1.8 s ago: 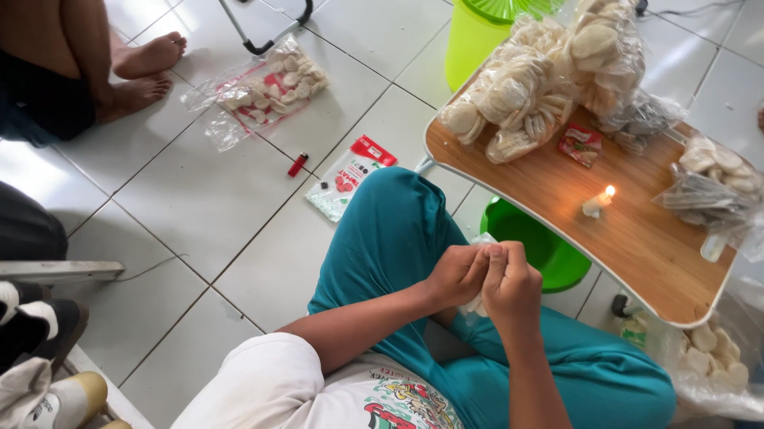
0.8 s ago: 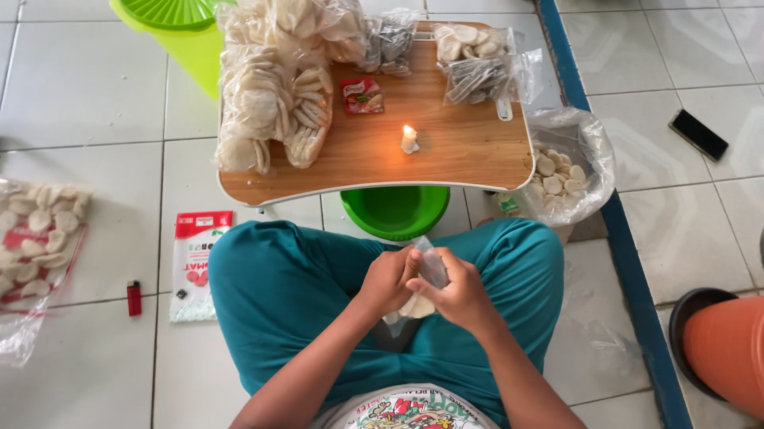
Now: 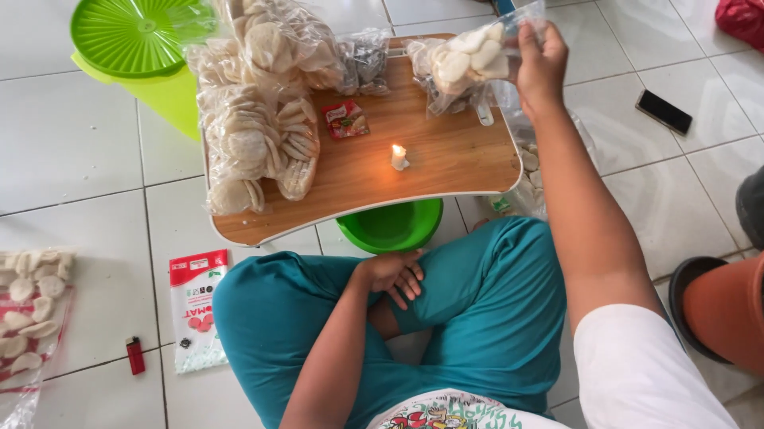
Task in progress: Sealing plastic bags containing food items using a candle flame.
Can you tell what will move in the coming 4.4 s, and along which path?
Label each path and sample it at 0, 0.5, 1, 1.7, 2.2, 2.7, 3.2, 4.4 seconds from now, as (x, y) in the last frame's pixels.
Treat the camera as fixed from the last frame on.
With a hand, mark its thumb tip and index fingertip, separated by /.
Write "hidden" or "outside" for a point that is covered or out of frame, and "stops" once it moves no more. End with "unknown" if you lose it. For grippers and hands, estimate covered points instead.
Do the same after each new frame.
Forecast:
small bag of round white crackers: (475, 57) (452, 58) stops
small bag of grey cracker sticks: (362, 63) (362, 63) (362, 63) (366, 58) (386, 22) (427, 232) (410, 288) (413, 301)
left hand: (420, 248)/(419, 279) (416, 248)/(414, 281) (415, 246)/(412, 280) (420, 249)/(410, 280) (419, 253)/(412, 282) (389, 245)/(406, 248) (381, 272)/(394, 267) (406, 306)/(410, 304)
right hand: (526, 26)/(520, 27) (496, 39)/(514, 32) (443, 16)/(441, 6) (357, 63)/(383, 62) (387, 34)/(404, 16) (425, 271)/(432, 231) (423, 314)/(429, 272) (444, 303)/(439, 304)

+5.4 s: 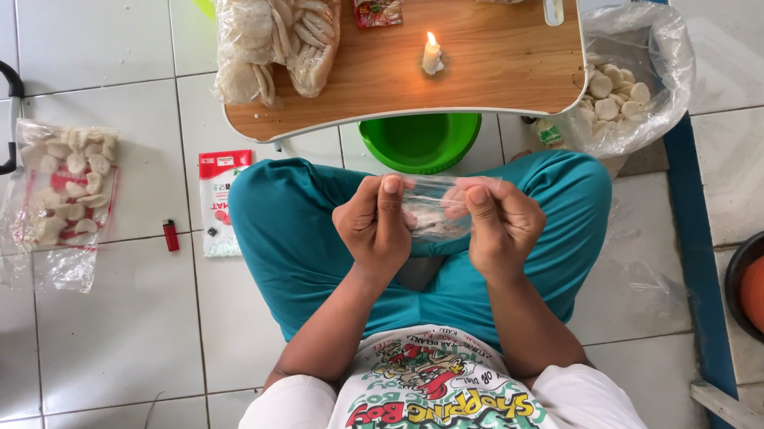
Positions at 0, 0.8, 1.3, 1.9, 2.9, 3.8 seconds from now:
small bag of grey cracker sticks: (433, 209) (428, 206) (439, 197) (440, 191) (431, 192) (426, 198)
left hand: (391, 178)/(415, 189) (388, 176)/(377, 154) (412, 196)/(427, 193) (420, 193)/(429, 174) (409, 177)/(409, 182) (415, 185)/(419, 162)
right hand: (466, 186)/(451, 183) (473, 190)/(484, 191) (468, 197)/(465, 194) (469, 194)/(476, 176) (462, 185)/(460, 191) (460, 192)/(499, 152)

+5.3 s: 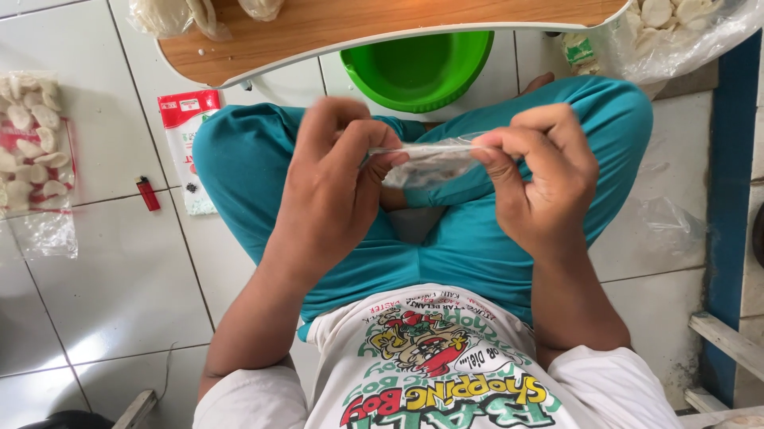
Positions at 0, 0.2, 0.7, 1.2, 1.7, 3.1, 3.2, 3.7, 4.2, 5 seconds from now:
small bag of grey cracker sticks: (430, 163) (434, 105) outside outside outside outside outside outside outside outside
left hand: (398, 149)/(392, 144) (403, 113)/(390, 106) outside outside outside outside outside outside outside outside
right hand: (474, 144)/(483, 140) (503, 112)/(508, 113) outside outside outside outside outside outside outside outside

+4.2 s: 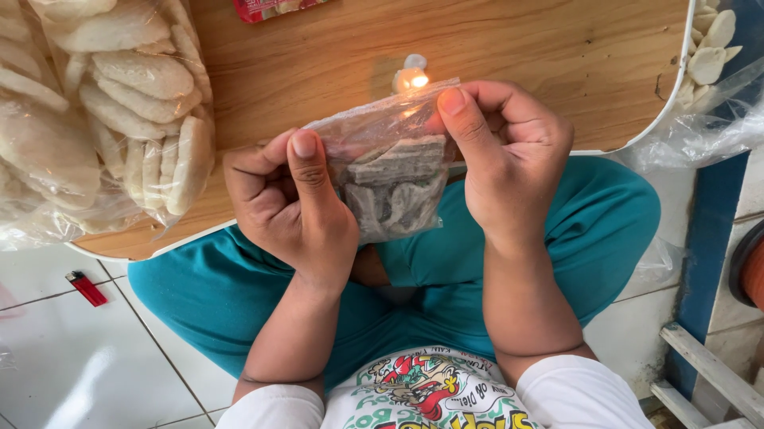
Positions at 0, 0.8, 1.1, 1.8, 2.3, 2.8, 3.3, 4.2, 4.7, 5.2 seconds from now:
small bag of grey cracker sticks: (389, 170) (417, 168) (428, 167) (430, 165) (438, 163) (455, 170) (471, 279) outside outside outside
left hand: (307, 146)/(299, 155) (341, 132)/(327, 121) (352, 133)/(337, 115) (360, 136)/(327, 142) (362, 130)/(322, 158) (375, 133)/(338, 166) (384, 281)/(343, 300) unknown
right hand: (452, 101)/(449, 96) (491, 93)/(485, 89) (503, 92)/(498, 89) (512, 93)/(511, 88) (526, 92)/(524, 90) (560, 113)/(561, 108) (582, 222)/(595, 215) outside outside outside

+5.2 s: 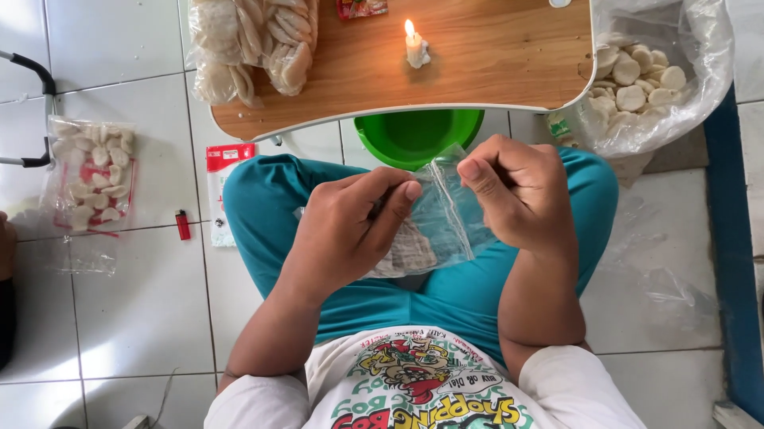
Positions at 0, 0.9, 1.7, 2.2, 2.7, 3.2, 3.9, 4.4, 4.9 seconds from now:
small bag of grey cracker sticks: (424, 226) (420, 218) (373, 239) (265, 253) (263, 281) (332, 273) (398, 275) (582, 27) outside
left hand: (413, 186)/(420, 186) (405, 186)/(415, 185) (407, 228)/(399, 215) (295, 230)/(309, 227) (298, 225)/(321, 234) (366, 246)/(381, 245) (410, 238)/(415, 265) (430, 226)/(436, 237) (433, 226)/(435, 237)
right hand: (465, 156)/(468, 194) (471, 157)/(468, 192) (426, 201)/(428, 208) (387, 224)/(380, 195) (339, 246)/(337, 223) (386, 240)/(384, 238) (410, 229)/(420, 253) outside outside

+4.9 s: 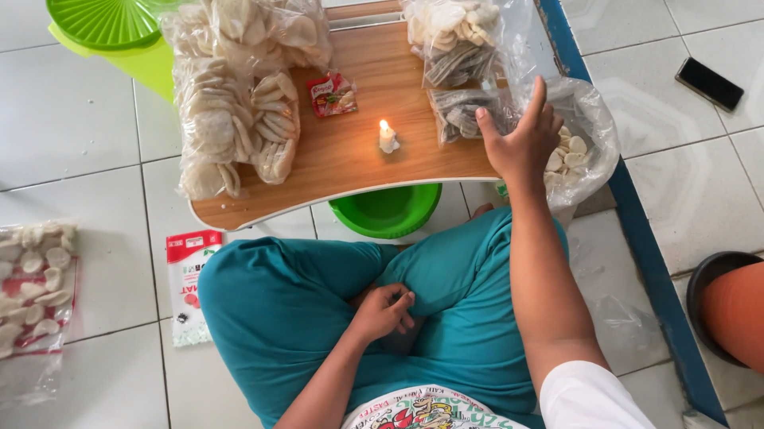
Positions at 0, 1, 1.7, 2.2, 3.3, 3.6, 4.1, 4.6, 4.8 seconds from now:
clear bag of large white crackers: (245, 18) (245, 18) (214, 2) outside (397, 322) (382, 314) (390, 312) (396, 292) (400, 278)
left hand: (411, 297)/(413, 306) (416, 302)/(410, 317) (411, 298)/(408, 322) (417, 296)/(412, 321) (385, 269)/(395, 275) (368, 266)/(376, 260) (387, 293)/(395, 287) (368, 257)/(388, 264) (370, 261)/(367, 242)
right hand: (483, 113)/(538, 79) (523, 44)/(554, 6) (212, 38)/(276, 21) outside (410, 327)/(416, 265) (396, 324)/(388, 308) (419, 293)/(403, 293) (438, 257)/(417, 258) (436, 260)/(441, 254)

